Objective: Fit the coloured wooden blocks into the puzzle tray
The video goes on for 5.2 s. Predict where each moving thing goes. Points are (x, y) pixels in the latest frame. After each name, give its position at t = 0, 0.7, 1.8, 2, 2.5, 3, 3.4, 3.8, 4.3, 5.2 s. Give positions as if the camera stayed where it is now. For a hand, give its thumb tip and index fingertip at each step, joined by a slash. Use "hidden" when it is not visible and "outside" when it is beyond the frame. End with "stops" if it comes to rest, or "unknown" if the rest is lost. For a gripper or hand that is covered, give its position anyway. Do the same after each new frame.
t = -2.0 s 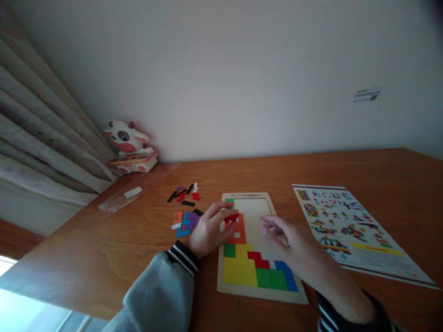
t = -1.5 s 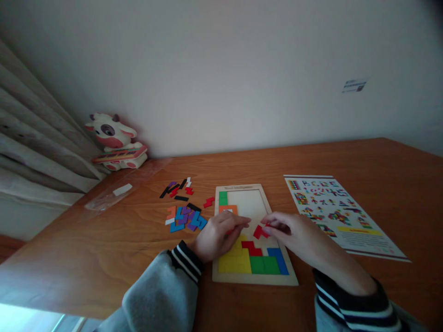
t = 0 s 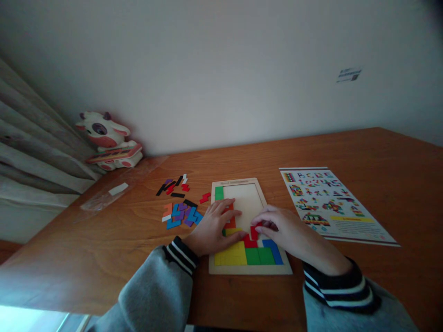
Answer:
red zigzag block: (255, 232) (256, 225) (257, 229) (258, 230) (260, 236) (259, 240) stops
red zigzag block: (205, 197) (205, 197) (205, 197) (205, 197) (205, 197) (205, 197) (205, 197) (205, 197) (205, 199) (228, 207)
left hand: (245, 237)/(242, 215) (244, 234)/(246, 235) (244, 240)/(249, 244) (244, 245)/(252, 247) (244, 246)/(253, 246) (244, 246)/(252, 246) (243, 246)/(251, 247) (235, 231)/(241, 229) (208, 202)/(207, 197) (225, 213)/(228, 207)
right hand: (258, 227)/(251, 228) (258, 218)/(252, 216) (260, 222)/(252, 220) (261, 224)/(253, 222) (263, 227)/(255, 226) (262, 231)/(257, 235) (260, 234)/(257, 236) (257, 229)/(256, 232) (260, 225)/(256, 228) (254, 221)/(249, 216)

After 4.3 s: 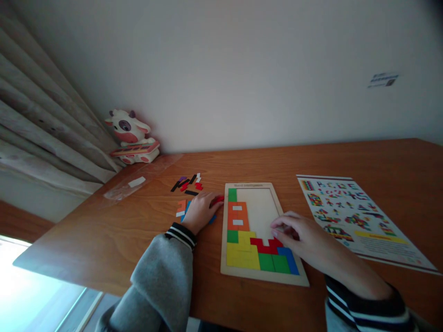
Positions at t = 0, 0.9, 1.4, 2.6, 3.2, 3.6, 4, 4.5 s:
red zigzag block: (219, 198) (244, 209) (260, 221) (261, 223) stops
left hand: (221, 202)/(221, 197) (241, 215)/(243, 208) (245, 216)/(249, 213) (247, 233)/(246, 228) (243, 207)/(247, 219) (245, 208)/(244, 217) (245, 210)/(243, 219) (245, 213)/(245, 220)
right hand: (275, 230)/(271, 233) (270, 226)/(264, 220) (262, 222)/(259, 223) (263, 223)/(258, 224) (268, 224)/(260, 223) stops

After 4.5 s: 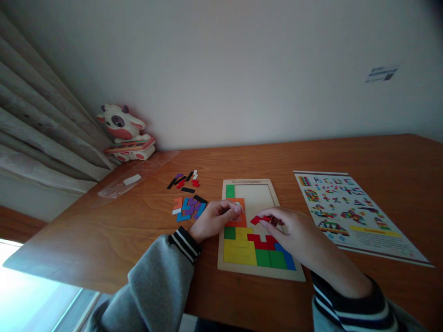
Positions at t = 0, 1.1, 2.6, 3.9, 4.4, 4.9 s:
red zigzag block: (260, 219) (266, 227) (265, 232) stops
blue L-shaped block: hidden hidden hidden hidden (205, 204) (215, 203)
left hand: (242, 209)/(242, 217) (251, 248)/(245, 252) (255, 249)/(262, 242) (220, 206)/(214, 206) (209, 204)/(200, 210) (208, 201)/(203, 210)
right hand: (265, 221)/(256, 219) (269, 222)/(258, 218) (275, 223)/(266, 220) (278, 219)/(266, 217) (280, 218)/(265, 213) (275, 216)/(265, 214)

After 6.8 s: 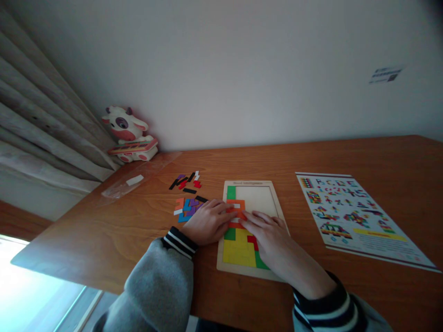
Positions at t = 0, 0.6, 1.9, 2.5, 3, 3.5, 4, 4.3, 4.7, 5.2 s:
blue L-shaped block: hidden hidden (212, 209) (257, 231) (257, 230) (272, 223) (292, 213) (291, 210) (285, 213) (280, 222)
left hand: (229, 222)/(239, 216) (228, 221)/(238, 216) (216, 207)/(224, 200) (233, 218)/(242, 213) (239, 227)/(249, 226) (238, 228)/(249, 227) (245, 228)/(255, 227) (252, 239)/(273, 235) (256, 256)/(276, 249) (258, 257)/(273, 251)
right hand: (262, 237)/(238, 221) (263, 234)/(241, 219) (278, 225)/(252, 205) (259, 227)/(251, 218) (257, 237)/(249, 223) (263, 217)/(252, 215) (287, 211)/(281, 207) (288, 211)/(283, 207) (285, 215)/(276, 209) (281, 220)/(274, 213)

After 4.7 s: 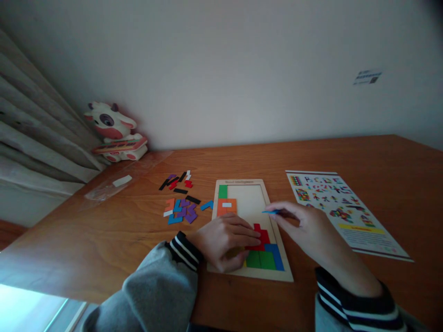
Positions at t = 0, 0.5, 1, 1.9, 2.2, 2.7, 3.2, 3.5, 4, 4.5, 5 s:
blue L-shaped block: (273, 212) (269, 221) (268, 229) (264, 230) stops
wooden puzzle tray: (246, 226) (246, 226) (246, 226) (246, 226) (246, 226) (246, 226) (246, 226) (246, 226) (254, 231) (253, 231) (249, 230)
left hand: (245, 256)/(265, 248) (247, 257)/(262, 250) (247, 256)/(263, 251) (231, 226)/(242, 223) (231, 226)/(242, 224) (231, 225)/(240, 222) (195, 195)/(198, 190) (185, 191)/(181, 182) (204, 205)/(197, 187) (193, 220)/(194, 192) (198, 209)/(194, 187)
right hand: (275, 214)/(266, 208) (270, 219)/(264, 212) (268, 224)/(267, 224) (258, 227)/(253, 221) (253, 229)/(253, 224) (256, 227)/(255, 227) (257, 226)/(255, 224) (261, 223)/(257, 222) (272, 219)/(264, 214) (279, 215)/(273, 207) (275, 217)/(266, 208)

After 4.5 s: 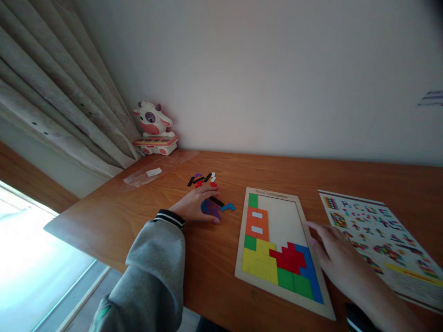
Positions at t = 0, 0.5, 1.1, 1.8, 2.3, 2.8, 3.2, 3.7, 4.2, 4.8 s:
black straight block: (217, 201) (217, 201) (217, 201) (218, 203) (230, 205) (243, 208) (270, 238) (287, 227) (300, 222) (298, 222)
black straight block: (199, 180) hidden hidden (202, 188) stops
black straight block: (208, 177) (208, 177) (209, 177) (213, 186) stops
red zigzag block: (213, 184) (216, 187) (216, 189) (223, 194) stops
small white block: (213, 179) (213, 179) (213, 179) (218, 187) stops
left hand: (219, 221)/(221, 193) (223, 211)/(220, 188) (222, 196)/(217, 180) (221, 205)/(226, 201) (219, 202)/(227, 201) (240, 212)/(244, 206) (260, 241)/(266, 236) (256, 239)/(270, 233) (254, 240)/(268, 241) (254, 242)/(266, 242)
right hand: (312, 235)/(303, 225) (306, 236)/(295, 224) (305, 236)/(294, 223) (305, 235)/(295, 223) (308, 234)/(296, 223) (306, 232)/(296, 219) (275, 240)/(265, 236) (304, 233)/(297, 230) (303, 233)/(293, 231) (303, 233)/(290, 222)

